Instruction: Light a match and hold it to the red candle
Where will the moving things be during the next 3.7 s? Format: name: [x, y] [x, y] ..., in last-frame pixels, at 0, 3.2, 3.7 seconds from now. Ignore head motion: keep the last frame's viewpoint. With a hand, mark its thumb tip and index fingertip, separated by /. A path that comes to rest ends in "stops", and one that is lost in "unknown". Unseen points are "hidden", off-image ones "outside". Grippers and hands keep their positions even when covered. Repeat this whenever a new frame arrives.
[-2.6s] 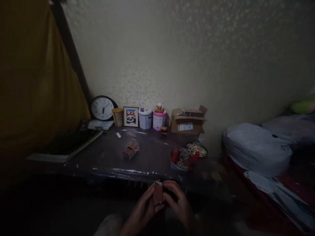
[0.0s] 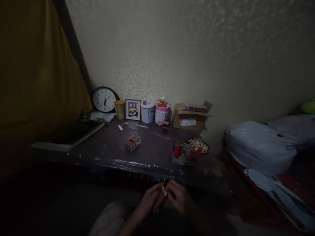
small brown matchbox: [160, 197] [158, 179] [157, 175]
left hand: [161, 189]/[164, 184] [155, 181]/[155, 176] [155, 176]/[155, 176]
right hand: [169, 190]/[166, 194] [166, 181]/[164, 179] [169, 178]/[165, 176]

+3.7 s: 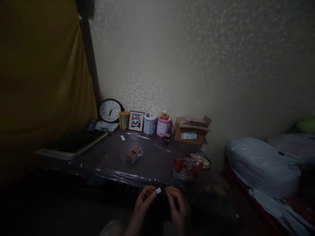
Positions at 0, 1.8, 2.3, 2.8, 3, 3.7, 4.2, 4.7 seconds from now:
wooden matchstick: hidden hidden hidden [185, 169] [185, 165] [185, 159] stops

